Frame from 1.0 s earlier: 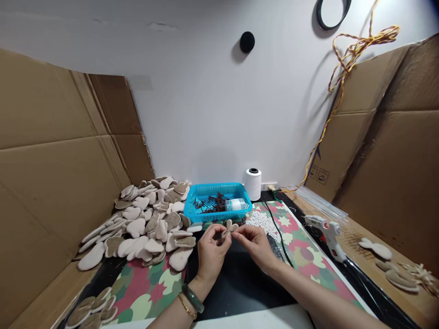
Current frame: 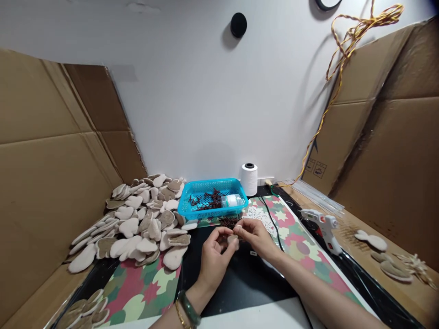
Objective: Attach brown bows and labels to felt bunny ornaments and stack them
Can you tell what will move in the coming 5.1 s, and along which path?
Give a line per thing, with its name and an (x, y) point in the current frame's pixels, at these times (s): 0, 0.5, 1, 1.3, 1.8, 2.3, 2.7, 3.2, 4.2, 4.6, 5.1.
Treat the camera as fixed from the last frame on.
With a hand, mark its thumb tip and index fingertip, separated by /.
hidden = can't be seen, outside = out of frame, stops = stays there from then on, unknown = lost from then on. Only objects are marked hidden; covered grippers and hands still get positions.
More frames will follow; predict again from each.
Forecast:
brown and cream felt bunny: (232, 239) (235, 230) (233, 242) (231, 241) (224, 252) (150, 263) (115, 303) (119, 299) stops
brown and cream felt bunny: (174, 258) (174, 258) (174, 258) (174, 258) (174, 258) (174, 258) (172, 259) (220, 258) (226, 250) stops
left hand: (236, 240)/(232, 236) (232, 232)/(228, 228) (237, 232)/(233, 235) (233, 226)/(233, 235) (220, 234)/(220, 245) (160, 277)/(168, 260) (141, 272)/(145, 267) (212, 259)/(216, 261) (223, 258)/(230, 260) stops
right hand: (233, 228)/(236, 236) (232, 240)/(235, 224) (233, 248)/(237, 233) (231, 250)/(236, 234) (218, 263)/(228, 244) (215, 258)/(218, 260) (181, 261)/(175, 261) (229, 255)/(223, 254) (260, 242)/(259, 243) (235, 254)/(232, 259) (235, 252)/(237, 261)

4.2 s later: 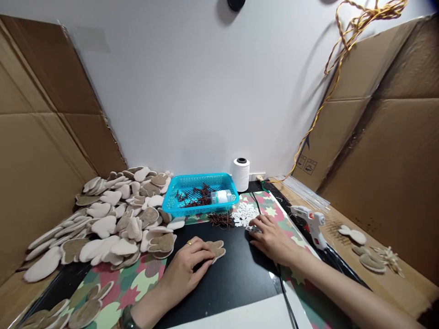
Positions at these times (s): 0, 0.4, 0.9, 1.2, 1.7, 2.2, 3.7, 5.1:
brown and cream felt bunny: (214, 250) (217, 251) (216, 252) (215, 253) (214, 253) (216, 252) (217, 254) (232, 245)
left hand: (211, 259)/(218, 261) (214, 262)/(221, 262) (214, 259)/(220, 260) (214, 259)/(217, 259) (212, 259)/(216, 258) (218, 257)/(222, 251) (213, 256)/(215, 258) (228, 248)/(232, 250)
right hand: (250, 240)/(249, 241) (224, 254)/(221, 259) (223, 252)/(226, 261) (222, 254)/(223, 261) (223, 257)/(225, 261) (224, 257)/(224, 258) (226, 239)/(229, 241) (237, 271)/(237, 279)

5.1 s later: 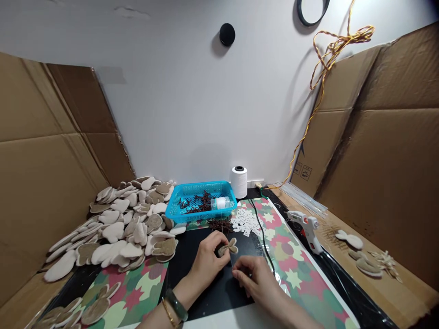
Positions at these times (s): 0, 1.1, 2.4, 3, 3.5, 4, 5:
brown and cream felt bunny: (228, 248) (226, 247) (226, 255) (226, 257) (231, 259) (217, 245) (213, 236)
left hand: (225, 251)/(228, 253) (221, 250)/(226, 250) (223, 256)/(226, 256) (224, 255)/(227, 255) (225, 260)/(230, 260) (216, 247)/(218, 248) (213, 237)/(212, 239)
right hand: (233, 273)/(234, 281) (222, 240)/(228, 248) (227, 251)/(228, 249) (224, 249)/(230, 250) (234, 238)/(228, 238) (226, 248)/(222, 256) (216, 240)/(220, 249)

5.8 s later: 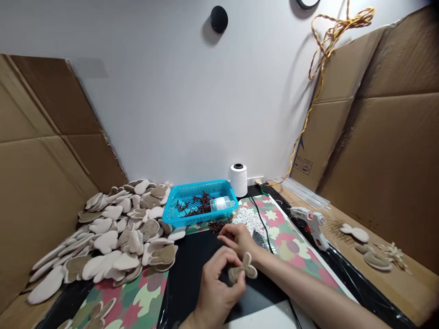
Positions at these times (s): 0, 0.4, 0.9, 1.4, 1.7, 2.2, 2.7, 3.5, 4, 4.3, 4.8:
brown and cream felt bunny: (243, 270) (221, 248) (225, 238) (221, 260) (219, 253) (221, 257) (223, 257) (223, 259) (224, 244) (222, 247) (225, 249)
left hand: (235, 267)/(235, 269) (226, 248)/(222, 245) (224, 242)/(216, 242) (228, 243)/(222, 249) (219, 234)/(216, 242) (227, 243)/(221, 250) (223, 238)/(219, 248) (226, 237)/(220, 247) (219, 234)/(218, 242) (221, 234)/(220, 240) (224, 238)/(220, 245)
right hand: (218, 237)/(222, 242) (223, 240)/(227, 246) (222, 246)/(226, 234) (218, 263)/(223, 261) (214, 260)/(224, 262) (215, 259)/(223, 261) (215, 260)/(223, 260) (218, 258)/(226, 252) (222, 246)/(227, 236) (221, 249)/(226, 240) (219, 251)/(225, 240)

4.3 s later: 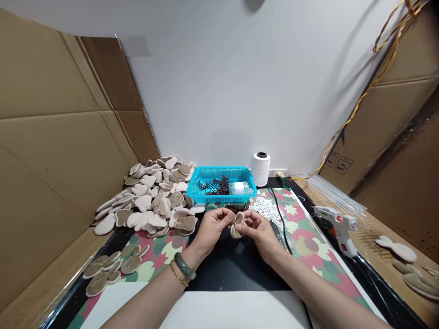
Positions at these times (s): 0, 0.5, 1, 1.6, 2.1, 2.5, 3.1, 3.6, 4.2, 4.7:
left hand: (238, 214)/(236, 220) (240, 218)/(235, 224) (236, 213)/(234, 218) (237, 216)/(233, 225) (239, 219)/(236, 226) (246, 228)/(241, 229) (240, 221)/(237, 224) (239, 218)/(235, 225) (234, 213)/(233, 220) (237, 215)/(232, 221)
right hand: (237, 227)/(241, 220) (235, 228)/(241, 221) (235, 231)/(238, 217) (227, 241)/(233, 222) (233, 232)/(239, 216) (240, 222)/(243, 225) (242, 225)/(243, 208) (236, 225)/(238, 218) (240, 222)/(241, 220) (240, 226)/(238, 218)

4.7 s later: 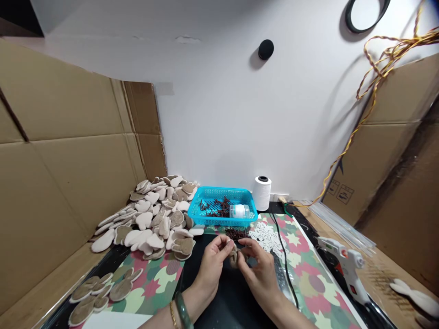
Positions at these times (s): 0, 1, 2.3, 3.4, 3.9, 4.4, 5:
brown and cream felt bunny: (235, 255) (238, 255) (120, 294) stops
brown and cream felt bunny: (183, 246) (183, 246) (225, 274) (230, 266) stops
left hand: (237, 241)/(231, 247) (244, 256)/(236, 255) (205, 273)/(206, 276) (231, 274)/(234, 276) (229, 275)/(230, 277) (231, 275)/(231, 277) (229, 272)/(229, 274)
right hand: (239, 253)/(238, 244) (233, 263)/(238, 240) (239, 266)/(226, 270) (239, 270)/(234, 275) (238, 267)/(238, 278) (236, 271)/(237, 281) (238, 274)/(237, 277)

